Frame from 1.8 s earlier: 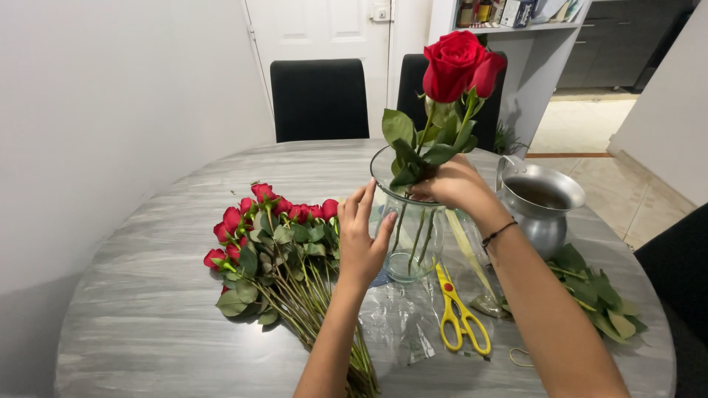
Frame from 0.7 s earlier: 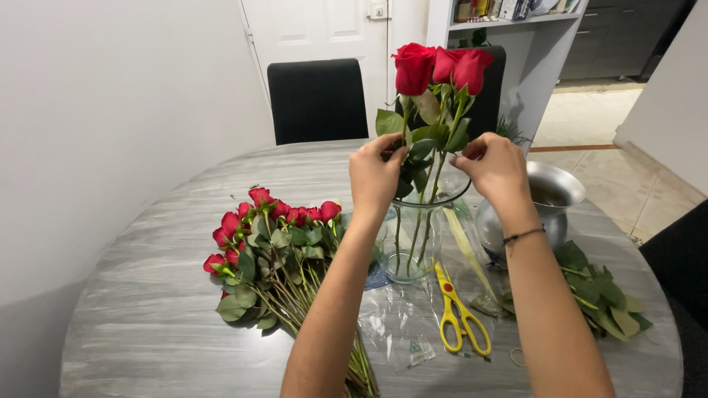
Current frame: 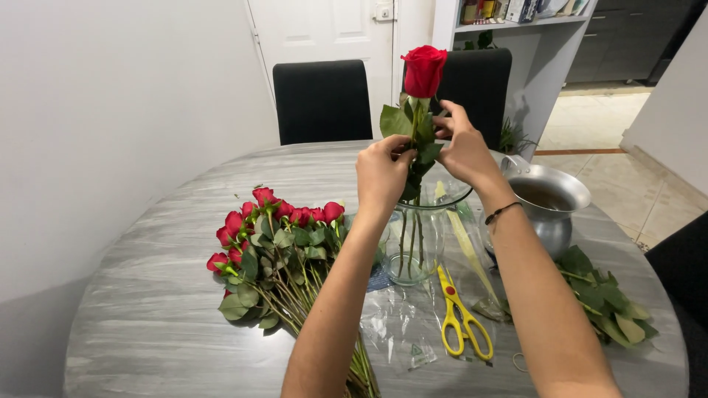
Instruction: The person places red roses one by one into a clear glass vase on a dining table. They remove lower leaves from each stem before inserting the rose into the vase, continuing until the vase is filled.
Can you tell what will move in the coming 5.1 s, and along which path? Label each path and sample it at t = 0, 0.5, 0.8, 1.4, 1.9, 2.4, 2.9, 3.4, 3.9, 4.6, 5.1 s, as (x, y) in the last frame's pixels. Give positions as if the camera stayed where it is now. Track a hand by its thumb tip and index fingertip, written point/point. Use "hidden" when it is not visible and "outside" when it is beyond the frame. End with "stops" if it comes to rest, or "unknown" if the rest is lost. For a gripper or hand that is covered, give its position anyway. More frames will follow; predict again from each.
red rose with leafy stem: (414, 153) (408, 152) (407, 150) (443, 165) (442, 163) (416, 177) stops
red rose with leafy stem: (439, 152) (433, 154) (428, 155) (462, 168) (461, 180) stops
red rose with leafy stem: (442, 150) (446, 149) (449, 149) (483, 160) stops
large red rose with broad leaves: (336, 249) (336, 249) (336, 249) (336, 249) (336, 249) (336, 249) (336, 249) (317, 278) (320, 267) (298, 240) (314, 242)
left hand: (416, 152)/(412, 138) (409, 150)/(408, 137) (403, 146)/(406, 131) (435, 165)/(444, 149) (438, 160)/(441, 146) (377, 185)/(370, 157) (293, 244)/(288, 231) (300, 256)/(296, 244) (310, 263)/(307, 251) (365, 279)/(364, 273) (365, 272)/(360, 265)
right hand: (435, 152)/(443, 101) (412, 133)/(420, 112) (427, 142)/(442, 130) (455, 167)/(475, 153) (468, 169)/(520, 153) (403, 225)/(415, 225) (346, 259)/(346, 258) (345, 276)/(352, 278) (353, 266)/(357, 263) (352, 243)/(349, 239) (357, 242)/(356, 236)

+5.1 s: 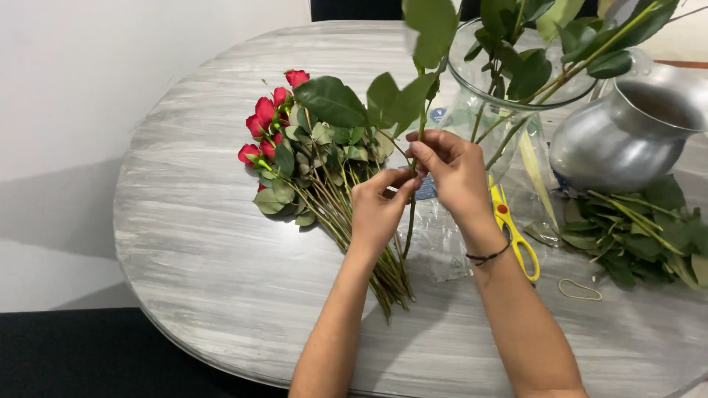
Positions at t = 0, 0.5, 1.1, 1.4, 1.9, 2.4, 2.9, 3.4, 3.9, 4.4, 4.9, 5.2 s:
large red rose with broad leaves: (421, 122) (435, 114) (436, 98) (439, 60) outside outside outside outside (495, 27) (494, 57) (499, 61) (501, 58)
left hand: (418, 179)/(413, 170) (421, 160)/(415, 153) (427, 149)/(425, 148) (432, 108)/(428, 91) (465, 23)/outside outside (455, 68)/(454, 53) (444, 98)/(446, 79) (437, 122)/(442, 102) (433, 125)/(437, 107) (427, 122)/(431, 104) (420, 120)/(425, 103)
right hand: (413, 142)/(412, 136) (424, 137)/(422, 133) (430, 120)/(433, 104) (430, 83)/(439, 64) outside outside outside (521, 4)/outside (487, 63)/(500, 59) (476, 94)/(495, 91) (475, 86)/(491, 79) (497, 82)/(500, 90)

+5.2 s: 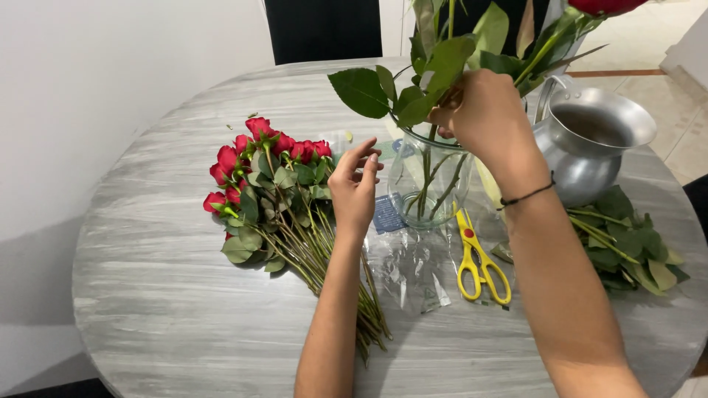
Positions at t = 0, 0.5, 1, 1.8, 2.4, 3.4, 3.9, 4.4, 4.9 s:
red rose with long pale leaves: hidden hidden hidden (282, 219) (292, 228) (291, 193) (312, 174) (339, 174) (380, 173)
left hand: (373, 157)/(376, 140) (361, 155)/(363, 140) (346, 172)/(350, 157) (267, 231)/(269, 220) (275, 237)/(274, 227) (300, 198)/(303, 187) (321, 180)/(320, 170) (352, 189)/(350, 177) (390, 206)/(381, 184)
right hand: (438, 118)/(442, 125) (462, 129)/(460, 134) (453, 132)/(459, 133) (335, 202)/(341, 206) (296, 229)/(302, 226) (307, 212)/(308, 207) (334, 209)/(338, 190) (358, 214)/(360, 190) (379, 228)/(386, 188)

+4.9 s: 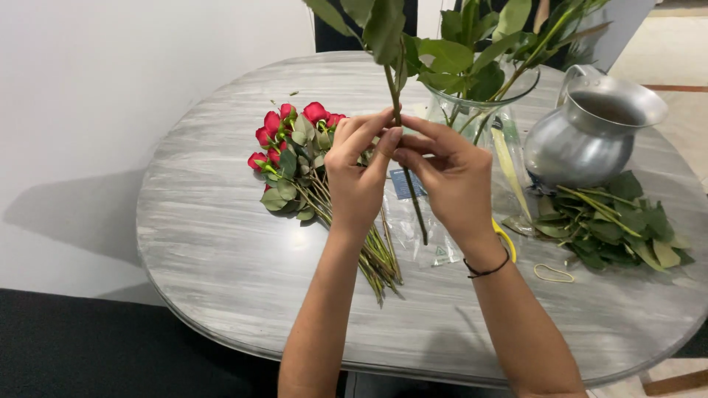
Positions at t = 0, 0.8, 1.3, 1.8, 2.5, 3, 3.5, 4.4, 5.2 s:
red rose with long pale leaves: (394, 94) (499, 28) (545, 39) (576, 40) outside outside (590, 12) (519, 66) (493, 65)
left hand: (400, 127)/(394, 109) (453, 187)/(454, 157) (411, 164)/(415, 152) (417, 147)/(423, 140) (456, 112)/(456, 85) (442, 119)/(439, 94) (427, 121)/(425, 98) (425, 116)/(428, 104) (462, 137)/(462, 93)
right hand: (391, 153)/(398, 117) (476, 72)/(498, 36) (532, 51)/(533, 31) (554, 49)/(566, 34) outside outside (571, 20)/(580, 6) (490, 92)/(497, 84) (463, 104)/(477, 101)

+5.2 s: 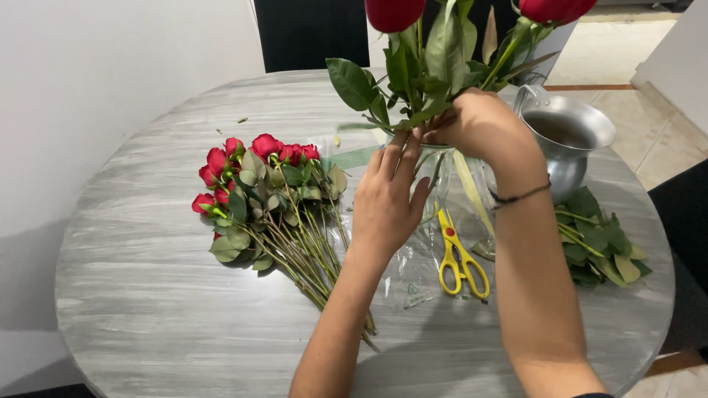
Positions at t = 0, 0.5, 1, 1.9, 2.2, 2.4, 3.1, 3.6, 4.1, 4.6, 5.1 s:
red rose with long pale leaves: (448, 94) (459, 82) (475, 87) (510, 92) stops
red rose with slender stem: hidden hidden hidden (299, 220) (299, 223) (303, 219) (310, 188) (308, 185) (298, 168) (442, 14) outside
left hand: (424, 177)/(419, 133) (425, 177)/(417, 130) (420, 180)/(413, 136) (288, 213)/(288, 195) (269, 219)/(265, 203) (265, 219)/(264, 204) (337, 229)/(335, 213) (335, 228)/(332, 219) (271, 226)/(285, 197) (262, 219)/(281, 196) (266, 219)/(284, 198)
right hand: (421, 140)/(435, 134) (449, 85)/(455, 80) (444, 97)/(473, 91) (331, 201)/(333, 197) (295, 227)/(305, 218) (300, 222)/(307, 217) (313, 193)/(314, 184) (312, 195)/(313, 181) (313, 192)/(314, 180) (431, 74)/(447, 39) outside

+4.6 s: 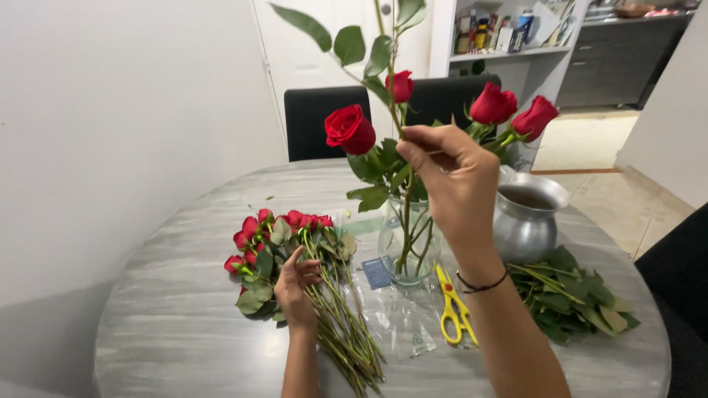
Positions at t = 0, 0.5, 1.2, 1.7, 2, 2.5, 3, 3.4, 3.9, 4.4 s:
red rose with leafy stem: (453, 178) (453, 178) (453, 178) (453, 178) (453, 178) (453, 178) (453, 178) (453, 178) (453, 178) (458, 161)
large red rose with broad leaves: (382, 180) (382, 180) (382, 180) (382, 180) (382, 180) (382, 180) (382, 180) (383, 176) (394, 173) (409, 134)
red rose with long pale leaves: (487, 153) (487, 153) (487, 153) (487, 153) (487, 153) (487, 153) (487, 153) (487, 153) (483, 163) (468, 134)
red rose with slender stem: (398, 122) (476, 67) (458, 124) (431, 155) (425, 165) (420, 155) (415, 177) (424, 183) (424, 183) (438, 151)
left hand: (286, 264)/(302, 248) (290, 265)/(304, 250) (374, 267)/(362, 248) (428, 187)/(417, 161) (426, 191)/(424, 176) (422, 194)/(416, 166) (379, 208)/(370, 209) (392, 193)/(374, 185) (404, 177)/(396, 175) (415, 137)/(408, 141)
right hand: (399, 149)/(405, 132) (468, 72)/(478, 58) (452, 132)/(460, 127) (426, 163)/(436, 156) (431, 155)/(437, 143) (422, 153)/(421, 150) (411, 188)/(415, 169) (452, 203)/(470, 217) (470, 175)/(468, 182) (437, 140)/(446, 129)

